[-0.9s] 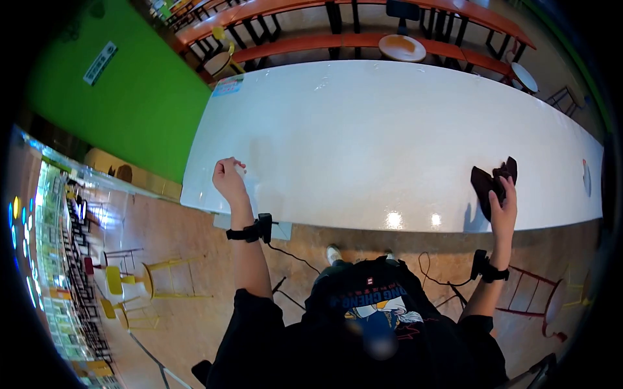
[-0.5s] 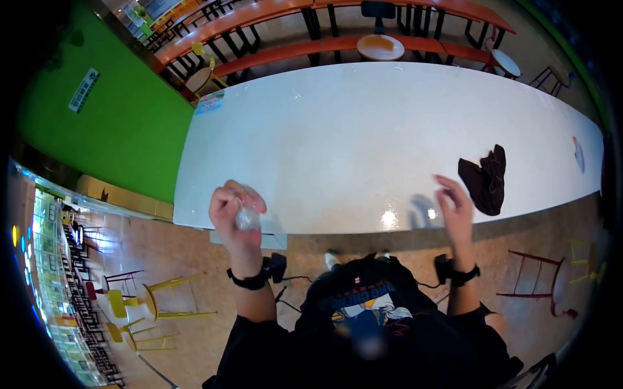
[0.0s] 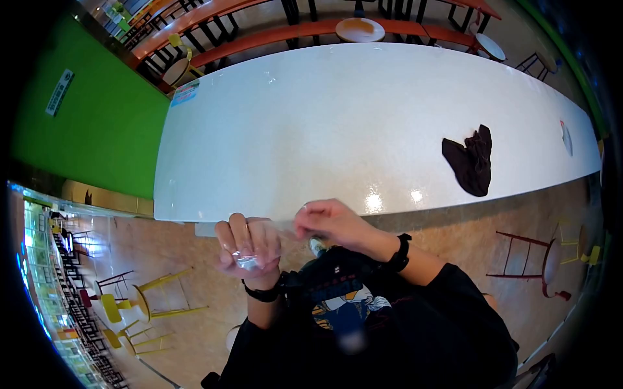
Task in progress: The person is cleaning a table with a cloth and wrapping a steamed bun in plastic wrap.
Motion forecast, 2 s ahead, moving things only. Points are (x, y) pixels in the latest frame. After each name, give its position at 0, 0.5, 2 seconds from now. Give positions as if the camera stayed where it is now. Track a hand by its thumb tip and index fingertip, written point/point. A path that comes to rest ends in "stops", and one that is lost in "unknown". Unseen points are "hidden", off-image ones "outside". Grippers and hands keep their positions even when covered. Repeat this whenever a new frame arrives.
steamed bun in plastic wrap: (247, 260) (271, 223) (338, 226)
left hand: (220, 252)/(231, 253) (279, 225)/(279, 210) (352, 244)/(336, 209)
right hand: (297, 219)/(287, 229) (369, 177)/(373, 178) (358, 224)/(361, 218)

